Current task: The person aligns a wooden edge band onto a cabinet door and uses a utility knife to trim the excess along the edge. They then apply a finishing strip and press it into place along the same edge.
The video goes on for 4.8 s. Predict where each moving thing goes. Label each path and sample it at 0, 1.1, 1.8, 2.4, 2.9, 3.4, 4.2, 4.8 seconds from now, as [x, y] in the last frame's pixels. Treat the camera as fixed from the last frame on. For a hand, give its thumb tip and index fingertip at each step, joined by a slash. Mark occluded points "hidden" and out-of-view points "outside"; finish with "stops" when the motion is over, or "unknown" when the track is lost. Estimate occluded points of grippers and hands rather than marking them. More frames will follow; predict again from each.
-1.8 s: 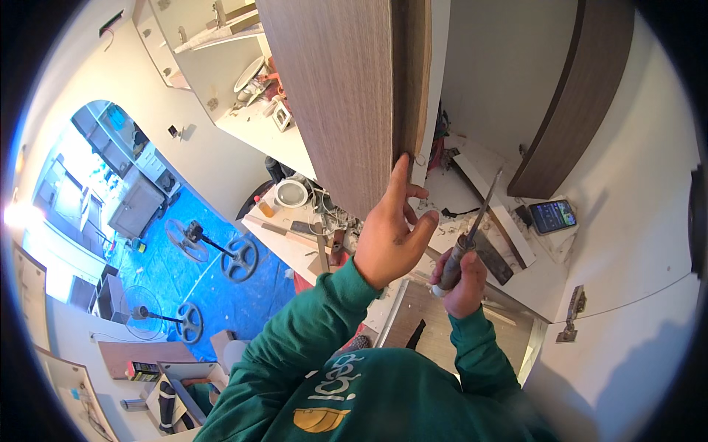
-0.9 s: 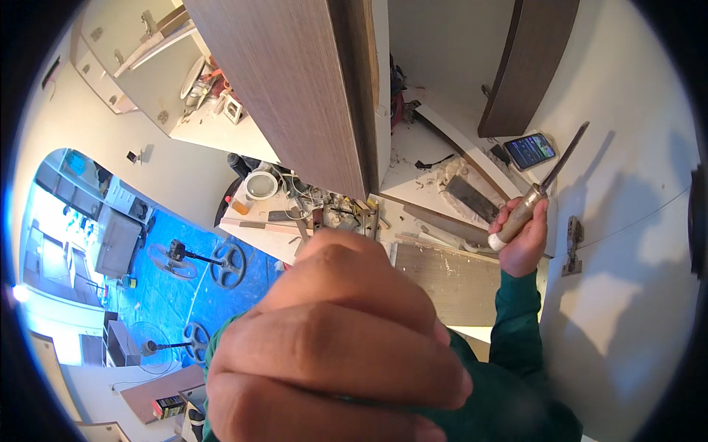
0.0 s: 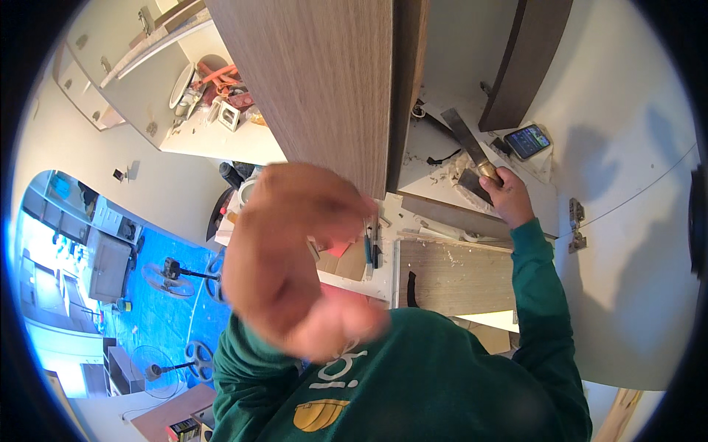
flat steel chisel with wooden handle: [478, 157] [466, 123] stops
brown wood-grain cabinet door: [323, 83] [339, 52] [334, 51] [335, 53] [335, 57] [336, 60] [319, 20] [322, 3]
thin white cigarette: hidden outside outside outside outside outside outside [289, 4]
left hand: [376, 282]/[340, 228] [338, 31]/outside stops
right hand: [481, 179]/[492, 181] [417, 125]/[440, 85] [398, 116]/[420, 64] [396, 139]/[419, 76] unknown

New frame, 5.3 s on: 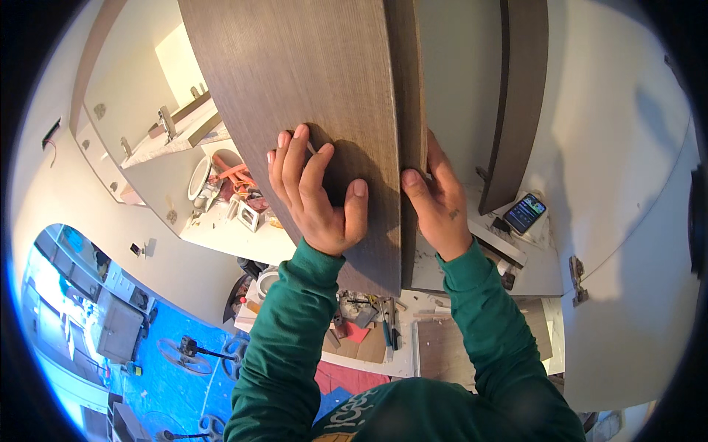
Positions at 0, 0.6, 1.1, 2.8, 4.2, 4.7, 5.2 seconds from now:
flat steel chisel with wooden handle: [493, 259] [493, 259] [458, 242] [430, 281] [396, 270] [385, 247] [395, 241]
brown wood-grain cabinet door: [326, 110] [354, 166] [349, 163] [353, 203] hidden hidden [353, 189]
left hand: [353, 181]/[324, 143] [357, 177]/[328, 138] [356, 176]/[329, 138] [370, 30]/outside unknown
right hand: [404, 173]/[424, 127] [492, 215]/[499, 228] [469, 256]/[472, 243] [430, 291]/[438, 266] [427, 257]/[426, 225] [425, 249]/[428, 220] [425, 244]/[423, 225]

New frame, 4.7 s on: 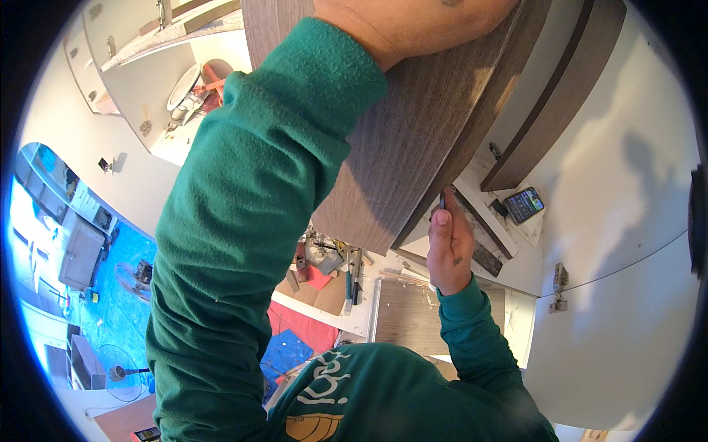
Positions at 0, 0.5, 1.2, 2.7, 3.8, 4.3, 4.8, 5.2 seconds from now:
flat steel chisel with wooden handle: [441, 206] [440, 201] [438, 195] [438, 193] [443, 190] [445, 181] [443, 187] [447, 183]
brown wood-grain cabinet door: hidden [412, 117] [414, 115] [420, 111] [421, 103] stops
right hand: [441, 213]/[444, 182] [442, 208]/[435, 185] [440, 200]/[431, 184] [443, 201]/[439, 177] [447, 198]/[437, 175] [449, 186]/[440, 168] [445, 195]/[437, 180] [448, 188]/[441, 175]

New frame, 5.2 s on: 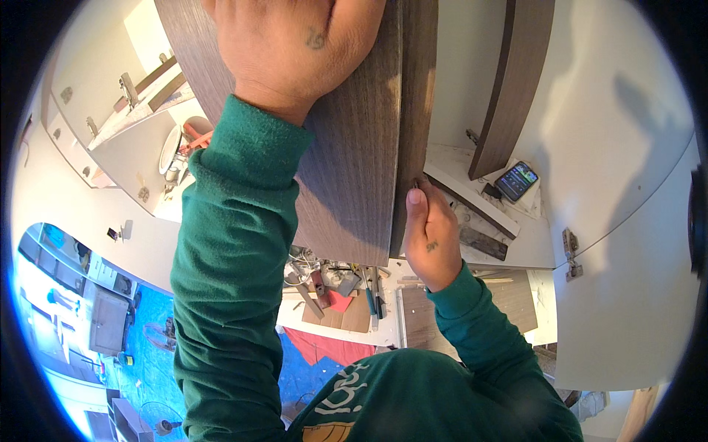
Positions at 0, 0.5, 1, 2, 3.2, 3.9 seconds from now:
right hand: [415, 190]/[413, 178] [414, 188]/[408, 184] [416, 201]/[408, 195] [416, 181]/[410, 186] [418, 175]/[414, 185] [418, 179]/[413, 177]

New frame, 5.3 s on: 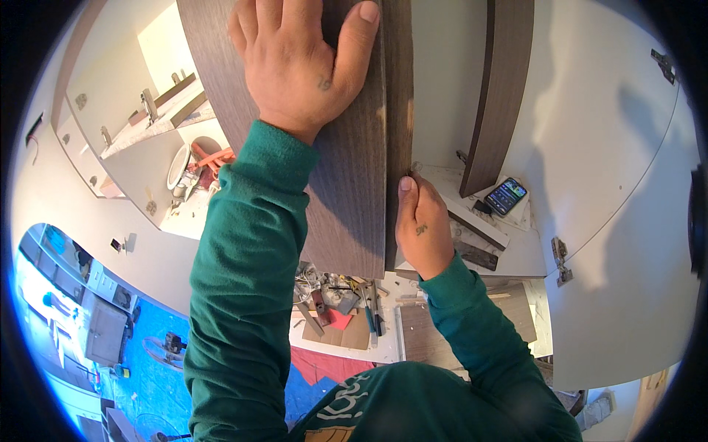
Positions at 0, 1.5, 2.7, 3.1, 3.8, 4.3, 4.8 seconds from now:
flat steel chisel with wooden handle: [410, 175] [411, 170] [413, 234] [460, 324] [471, 323] [473, 324] [482, 328]
brown wood-grain cabinet door: [337, 141] [317, 147] [359, 134] [388, 149] [376, 109] stops
left hand: [369, 5]/outside [365, 8]/outside [369, 9]/outside [368, 29]/outside [385, 208]/[383, 210] [399, 217]/[405, 210] [396, 249]/[396, 245]
right hand: [406, 180]/[403, 188] [407, 177]/[408, 190] [421, 241]/[412, 230] [468, 279]/[440, 282] [485, 276]/[456, 280] [488, 276]/[460, 279] [501, 281]/[473, 282]

